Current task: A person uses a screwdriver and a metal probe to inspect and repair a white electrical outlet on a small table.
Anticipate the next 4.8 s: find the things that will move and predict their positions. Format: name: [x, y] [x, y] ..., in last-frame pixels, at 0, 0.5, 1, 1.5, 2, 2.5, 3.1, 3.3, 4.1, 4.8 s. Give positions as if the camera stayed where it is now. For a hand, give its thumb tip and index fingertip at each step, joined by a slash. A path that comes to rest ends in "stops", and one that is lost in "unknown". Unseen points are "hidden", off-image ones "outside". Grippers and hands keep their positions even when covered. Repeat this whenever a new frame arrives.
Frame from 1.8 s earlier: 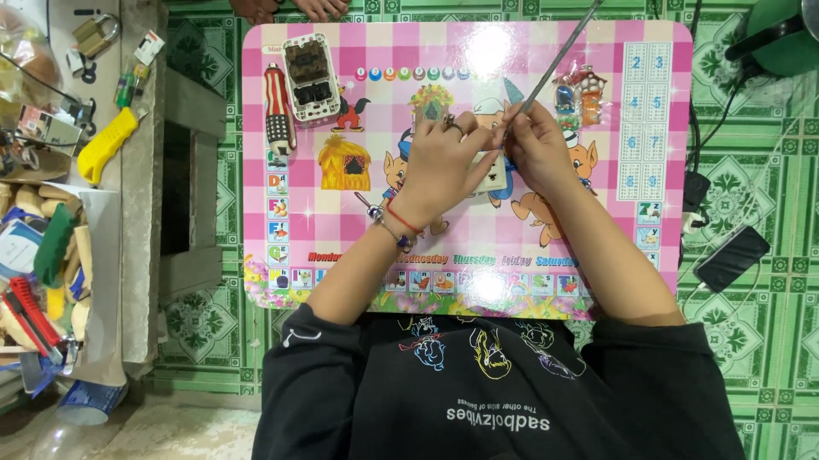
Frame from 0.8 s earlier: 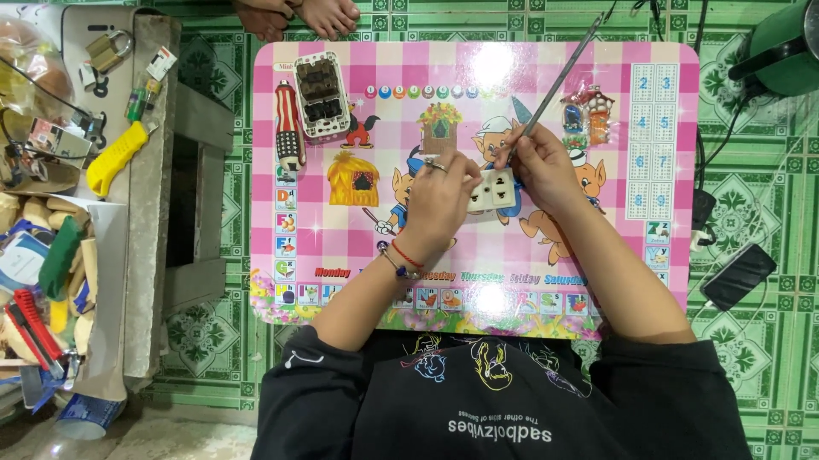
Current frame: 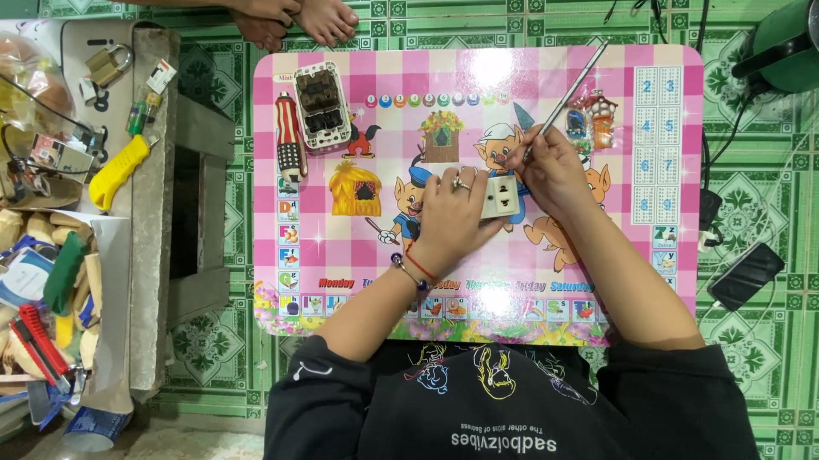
long metal screwdriver shaft: [562, 105] [561, 102] [562, 98] [570, 103] [574, 120] stops
white three-socket outlet cover: [490, 197] [488, 197] [478, 189] [459, 169] [470, 186] [489, 201] [489, 196] stops
left hand: [506, 218]/[486, 171] [511, 216]/[486, 173] [506, 211]/[477, 168] [481, 181]/[463, 146] [496, 206]/[474, 160] [509, 218]/[501, 175] [508, 213]/[501, 164] [510, 215]/[507, 163] [510, 213]/[515, 171] [506, 217]/[505, 168]
right hand: [539, 137]/[527, 139] [536, 138]/[526, 140] [533, 139]/[524, 141] [530, 139]/[532, 128] [523, 140]/[529, 135] [525, 140]/[530, 134] [523, 140]/[529, 134] [519, 142]/[524, 138] stops

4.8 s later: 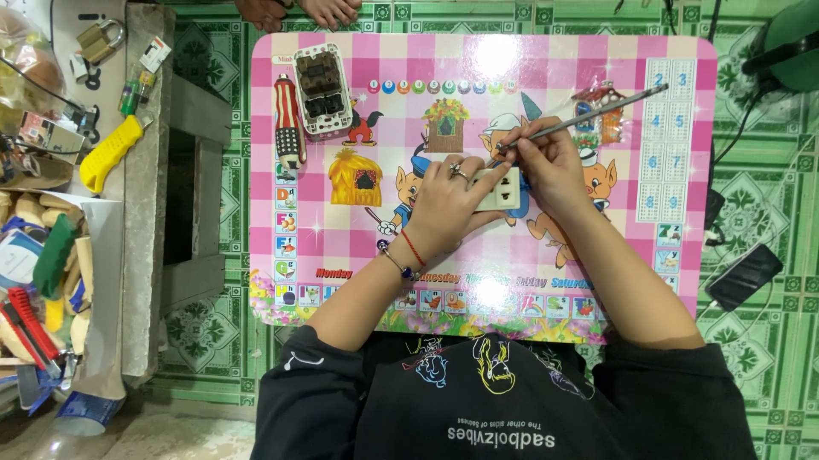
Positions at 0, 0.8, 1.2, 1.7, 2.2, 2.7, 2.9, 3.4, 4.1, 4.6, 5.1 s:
long metal screwdriver shaft: [582, 119] [572, 140] [569, 141] [562, 143] [565, 145] [587, 153] [597, 159] [587, 164] [581, 164] [551, 172] [533, 178]
left hand: [509, 213]/[511, 163] [419, 140]/[418, 133] [445, 143]/[441, 143] [472, 156]/[464, 157] [474, 156]/[465, 157] [484, 160]/[474, 149] [483, 162]/[475, 153] [483, 162]/[476, 155] [481, 163]/[484, 162] [510, 208]/[505, 161] [510, 188]/[519, 195]
right hand: [522, 139]/[528, 134] [524, 136]/[515, 140] [522, 138]/[516, 138] [521, 143]/[518, 144] [518, 145]/[514, 150] [543, 152]/[520, 159] [557, 170]/[532, 172] [546, 178]/[528, 176] [536, 181]/[520, 179] [498, 171]/[502, 177] [476, 188]/[481, 175]

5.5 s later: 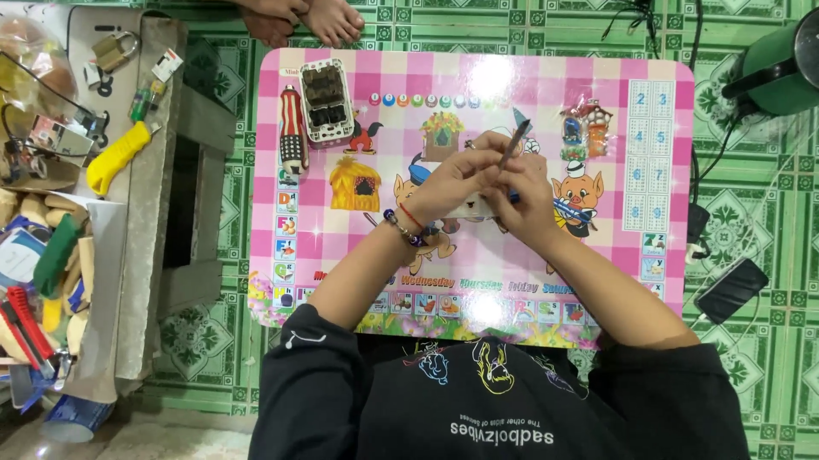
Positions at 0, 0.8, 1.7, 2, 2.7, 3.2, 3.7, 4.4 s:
long metal screwdriver shaft: [511, 151] [526, 163] [539, 162] [534, 155] [543, 164] [521, 175] [525, 172] [520, 165]
left hand: [498, 169]/[519, 170] [511, 171]/[527, 177] [517, 193]/[514, 179] [514, 177]/[519, 181] [479, 137]/[520, 139] [501, 170]/[529, 166] [510, 178]/[516, 187] [511, 182]/[510, 187]
right hand: [482, 189]/[487, 176] [489, 191]/[489, 178] [489, 186]/[494, 180] [497, 188]/[490, 182] [499, 186]/[494, 183] [479, 190]/[493, 182] [486, 192]/[490, 171] [486, 186]/[489, 180]

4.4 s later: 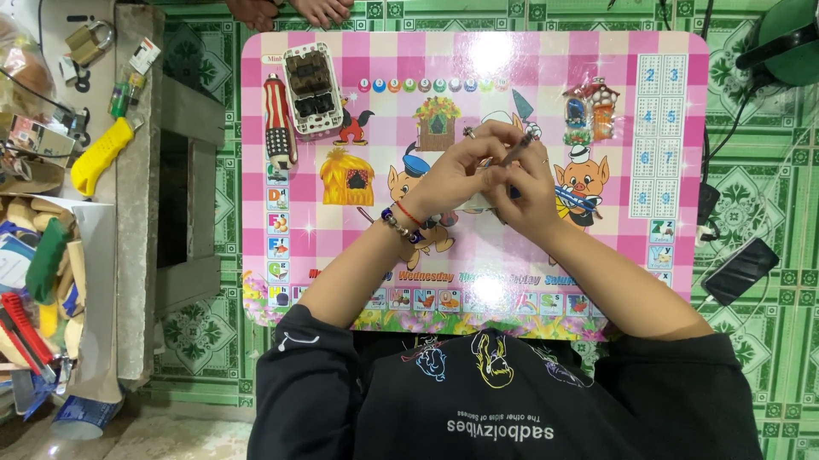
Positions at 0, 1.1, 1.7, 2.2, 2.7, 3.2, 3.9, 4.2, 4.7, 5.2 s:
long metal screwdriver shaft: [514, 153] [506, 166] [523, 149] [503, 155] [502, 172] [517, 162] [512, 151] [506, 150] [514, 152] [506, 150]
left hand: [505, 172]/[505, 177] [508, 173]/[500, 184] [507, 158]/[516, 175] [494, 160]/[511, 184] [496, 170]/[510, 188] [509, 182]/[508, 175] [482, 189]/[484, 166] [613, 415]/[607, 374] [631, 454]/[619, 443] [609, 362]/[588, 348]
right hand: [480, 177]/[483, 170] [472, 186]/[487, 173] [482, 185]/[488, 155] [488, 185]/[493, 191] [483, 189]/[493, 195] [484, 188]/[492, 175] [493, 183]/[488, 180] [489, 186]/[487, 176] [493, 183]/[490, 175] [488, 180]/[483, 176]

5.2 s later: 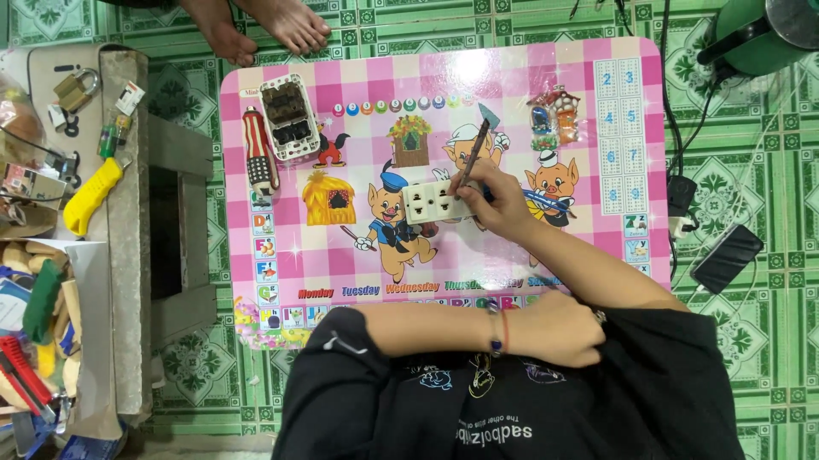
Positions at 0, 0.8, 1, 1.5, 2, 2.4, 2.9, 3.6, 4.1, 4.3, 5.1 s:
left hand: [597, 356]/[576, 344] [456, 208]/[476, 160] [446, 187]/[471, 145] [441, 195]/[464, 148] [452, 196]/[466, 156] [447, 204]/[472, 155] [454, 196]/[472, 146] [462, 201]/[476, 142] [462, 197]/[474, 139] [459, 192]/[470, 135] [468, 190]/[485, 134]
right hand: [458, 187]/[453, 184] [472, 204]/[465, 206] [469, 200]/[462, 196] [462, 205]/[457, 188] [462, 199]/[453, 192] [465, 199]/[449, 198] [469, 191]/[459, 191] [471, 207]/[453, 200] [468, 198]/[455, 198] [469, 199]/[455, 196] [468, 200]/[465, 189]

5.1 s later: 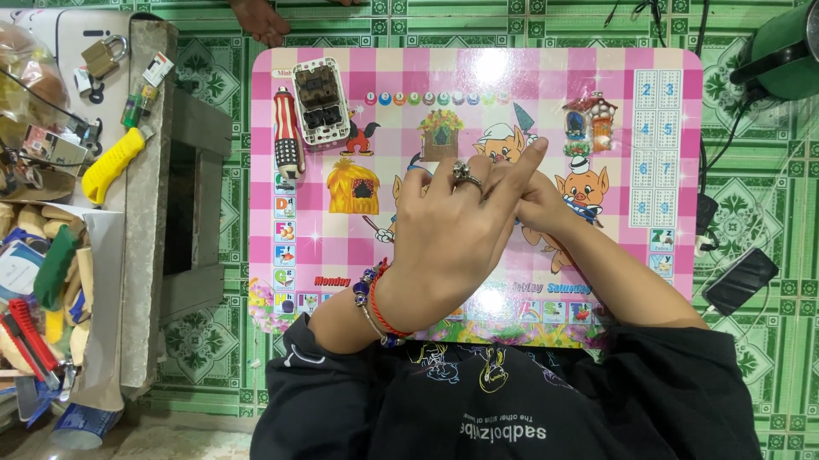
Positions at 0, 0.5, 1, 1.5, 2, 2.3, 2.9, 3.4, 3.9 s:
long metal screwdriver shaft: hidden hidden [508, 171] [534, 135] [555, 104] [569, 96] [570, 96] stops
left hand: [510, 190]/[539, 134] [506, 193]/[532, 129] [510, 195]/[534, 134] [511, 191]/[535, 124] [510, 191]/[512, 138] [469, 193]/[485, 191] [480, 187]/[482, 181] [465, 159]/[448, 124] [496, 219]/[480, 170]
right hand: [493, 202]/[491, 191] [498, 199]/[493, 188] [497, 204]/[488, 191] [500, 210]/[487, 197] [517, 162]/[507, 159] [543, 135]/[525, 134] stops

